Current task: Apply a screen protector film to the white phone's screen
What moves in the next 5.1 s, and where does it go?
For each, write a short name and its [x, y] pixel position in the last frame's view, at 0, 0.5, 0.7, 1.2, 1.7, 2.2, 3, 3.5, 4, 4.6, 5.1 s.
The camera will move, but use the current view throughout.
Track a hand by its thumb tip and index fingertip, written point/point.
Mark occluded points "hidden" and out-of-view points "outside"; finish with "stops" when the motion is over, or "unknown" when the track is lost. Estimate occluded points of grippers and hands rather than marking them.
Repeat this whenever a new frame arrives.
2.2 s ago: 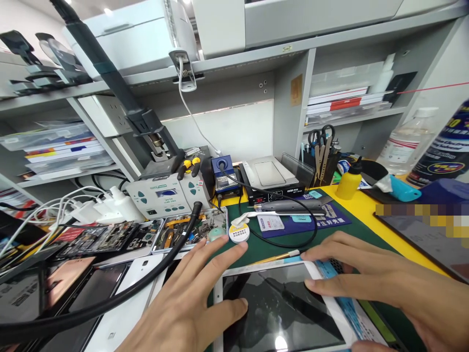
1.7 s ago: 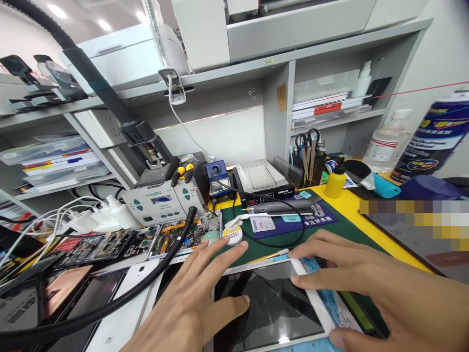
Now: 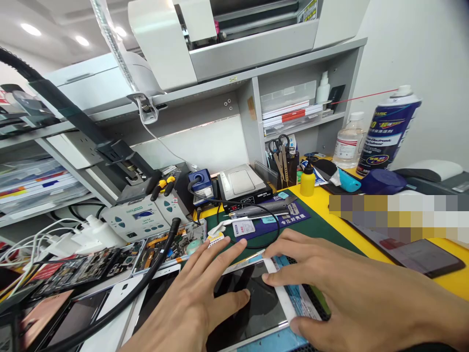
left hand: [239, 318]/[254, 289] [247, 318]/[262, 297] [245, 296]/[267, 286] [261, 324]/[273, 298] [259, 312]/[275, 289] [259, 292]/[274, 291] [181, 346]/[204, 277] outside/[198, 276] outside/[196, 272] outside/[199, 273] outside/[199, 270]
right hand: [301, 330]/[264, 283] [301, 329]/[265, 282] [302, 331]/[265, 280] [300, 327]/[265, 288] [301, 328]/[267, 287] [302, 328]/[268, 286] [303, 332]/[266, 285] [295, 325]/[260, 269] [293, 323]/[257, 267] [294, 321]/[262, 261] [295, 323]/[263, 258]

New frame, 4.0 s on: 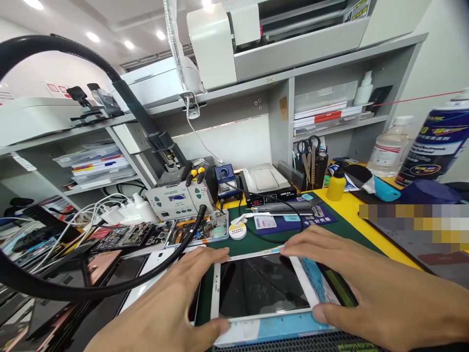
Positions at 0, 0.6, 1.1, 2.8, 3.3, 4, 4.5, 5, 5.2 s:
white smartphone: [261, 286] [262, 286] [262, 286] [268, 253] [290, 238] [237, 246] [248, 247] [254, 249] [253, 249]
left hand: [217, 317]/[224, 251] [217, 319]/[227, 251] [216, 321]/[228, 249] [228, 250]/[231, 182] [268, 218]/[257, 173] [233, 213]/[238, 206] [244, 228]/[249, 228] [249, 231]/[254, 223] [249, 230]/[255, 223]
right hand: [317, 309]/[282, 255] [317, 308]/[286, 251] [318, 310]/[287, 250] [293, 273]/[298, 264] [303, 270]/[285, 247] [238, 245]/[250, 260] [247, 260]/[269, 271] [255, 256]/[276, 274] [255, 259]/[284, 272]

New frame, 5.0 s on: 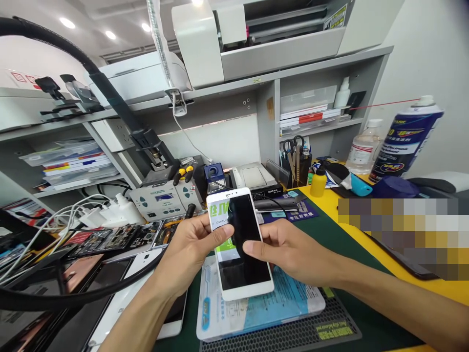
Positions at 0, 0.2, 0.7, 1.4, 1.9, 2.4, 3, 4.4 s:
white smartphone: [240, 243] [239, 243] [238, 242] [237, 244] [240, 246] [240, 228] [241, 210] [241, 207]
left hand: [235, 226]/[241, 219] [235, 226]/[241, 219] [233, 228]/[232, 238] [233, 228]/[232, 236] [238, 225]/[233, 233] [236, 223]/[243, 222] [238, 222]/[245, 216] [242, 222]/[245, 210]
right hand: [239, 250]/[260, 266] [240, 253]/[267, 263] [243, 254]/[271, 259] [243, 256]/[271, 261] [240, 262]/[254, 265] [241, 241]/[243, 249] [235, 256]/[236, 226] [241, 228]/[235, 220]

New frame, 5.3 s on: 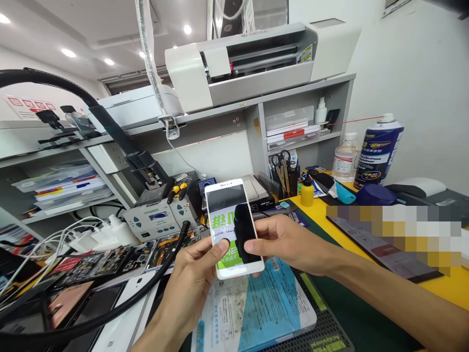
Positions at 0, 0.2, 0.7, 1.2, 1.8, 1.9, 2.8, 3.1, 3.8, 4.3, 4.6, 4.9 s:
left hand: [231, 238]/[233, 227] [232, 240]/[234, 227] [235, 242]/[238, 231] [234, 242]/[240, 241] [236, 243]/[241, 244] [235, 243]/[240, 245] [215, 233]/[216, 242] [212, 226]/[222, 229] [210, 227]/[216, 240] [210, 227]/[219, 231] [210, 227]/[218, 233] [211, 229]/[216, 244]
right hand: [241, 255]/[234, 251] [238, 252]/[238, 252] [239, 245]/[246, 254] [239, 244]/[243, 253] [238, 243]/[247, 255] [238, 243]/[249, 255] [242, 233]/[246, 236] [244, 223]/[247, 230] [244, 225]/[246, 233] [243, 221]/[245, 234] [244, 221]/[244, 232] [245, 219]/[247, 228]

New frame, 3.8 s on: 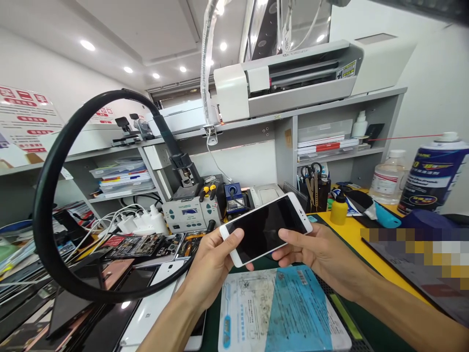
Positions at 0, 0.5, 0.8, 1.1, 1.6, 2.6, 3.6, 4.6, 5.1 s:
left hand: [246, 228]/[249, 241] [246, 228]/[252, 233] [246, 228]/[251, 235] [247, 229]/[249, 245] [241, 226]/[249, 244] [252, 231]/[253, 228] [254, 232]/[251, 239] [249, 232]/[247, 238] [245, 232]/[243, 241]
right hand: [278, 231]/[277, 239] [278, 227]/[277, 240] [279, 227]/[275, 238] [280, 225]/[279, 235] [283, 225]/[284, 235] [284, 227]/[280, 235] [286, 233]/[279, 234] [286, 238]/[282, 236] [293, 230]/[276, 235]

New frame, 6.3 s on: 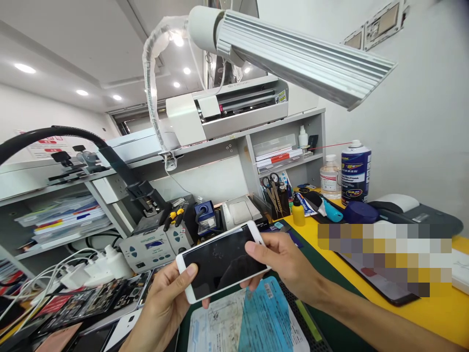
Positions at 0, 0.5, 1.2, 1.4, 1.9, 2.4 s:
left hand: [202, 264]/[202, 276] [202, 263]/[203, 275] [200, 262]/[207, 270] [198, 260]/[210, 262] [195, 255]/[208, 258] [197, 256]/[206, 267]
right hand: [243, 247]/[245, 271] [246, 236]/[246, 265] [245, 237]/[245, 264] [242, 239]/[248, 266] [238, 243]/[239, 262] [242, 253]/[238, 253]

